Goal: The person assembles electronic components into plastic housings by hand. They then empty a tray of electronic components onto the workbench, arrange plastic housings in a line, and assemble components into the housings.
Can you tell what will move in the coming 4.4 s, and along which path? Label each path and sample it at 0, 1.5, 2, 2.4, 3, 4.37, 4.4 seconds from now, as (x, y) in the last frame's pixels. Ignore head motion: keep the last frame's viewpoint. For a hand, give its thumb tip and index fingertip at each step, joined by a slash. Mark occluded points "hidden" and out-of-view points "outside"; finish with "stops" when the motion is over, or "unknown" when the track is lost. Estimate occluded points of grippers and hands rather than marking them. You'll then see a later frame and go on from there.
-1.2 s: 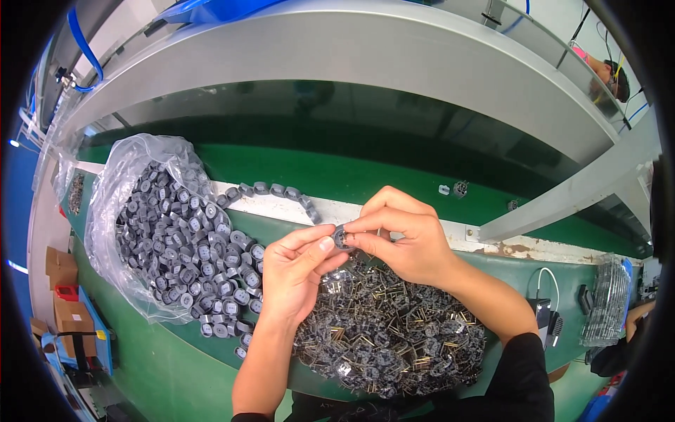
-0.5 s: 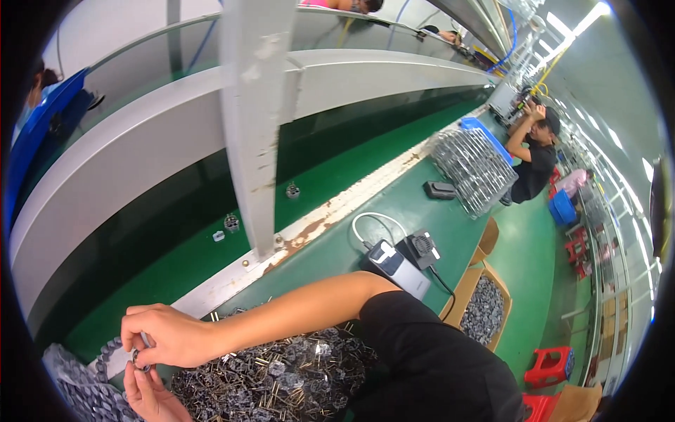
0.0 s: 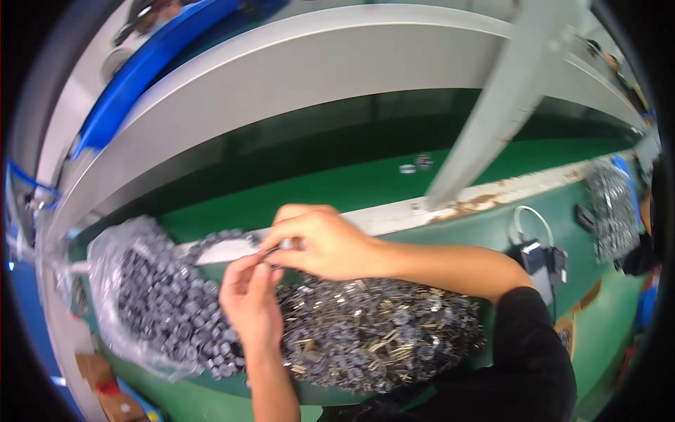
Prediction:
gray round plastic housing: (268, 256) (430, 167) stops
electronic component with metal pins: (273, 254) (430, 164) stops
gray round plastic housing: hidden (190, 282) (234, 283) (245, 278) hidden (365, 177) (365, 177)
electronic component with metal pins: hidden (296, 271) (247, 285) (259, 274) hidden (365, 174) (365, 174)
gray round plastic housing: hidden hidden hidden hidden (209, 282) (270, 265) (262, 267)
left hand: (259, 269)/(251, 258) (209, 272)/(204, 261) (255, 282)/(246, 266) (267, 278)/(254, 264) (245, 271)/(246, 254) (294, 278)/(271, 253) (290, 279)/(269, 255)
right hand: (271, 260)/(262, 249) (307, 260)/(288, 265) (274, 277)/(261, 270) (280, 268)/(268, 256) (317, 210)/(308, 200) (285, 255)/(283, 248) (283, 258)/(280, 252)

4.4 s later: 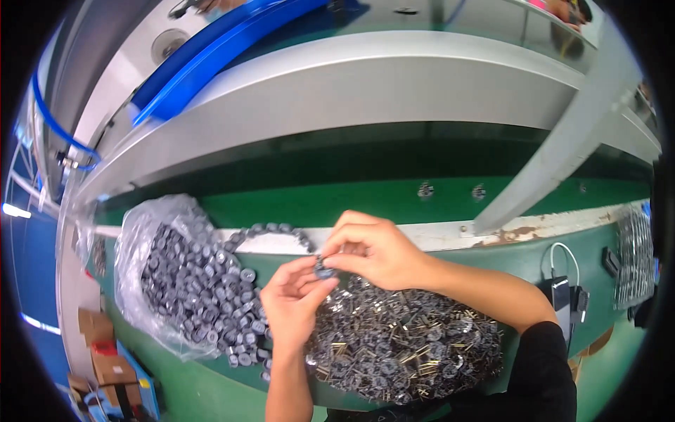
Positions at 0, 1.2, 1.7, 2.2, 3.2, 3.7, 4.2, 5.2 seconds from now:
gray round plastic housing: (325, 271) (387, 192) (456, 181) stops
electronic component with metal pins: (321, 262) (387, 188) (455, 179) stops
gray round plastic housing: hidden (280, 294) (279, 298) (285, 291) (339, 315) (332, 303) (334, 303) (386, 214)
electronic component with metal pins: hidden hidden (360, 266) (337, 280) (327, 301) (326, 293) (331, 295) (385, 207)
left hand: (330, 283)/(312, 257) (286, 293)/(284, 271) (283, 300)/(284, 281) (289, 299)/(290, 279) (336, 307)/(332, 265) (341, 308)/(329, 261) (342, 307)/(339, 275) (260, 269)/(263, 252)
right hand: (330, 263)/(327, 256) (381, 190)/(379, 179) (364, 268)/(353, 263) (347, 276)/(334, 275) (338, 291)/(327, 289) (337, 284)/(332, 279) (346, 286)/(339, 284) (348, 212)/(335, 203)

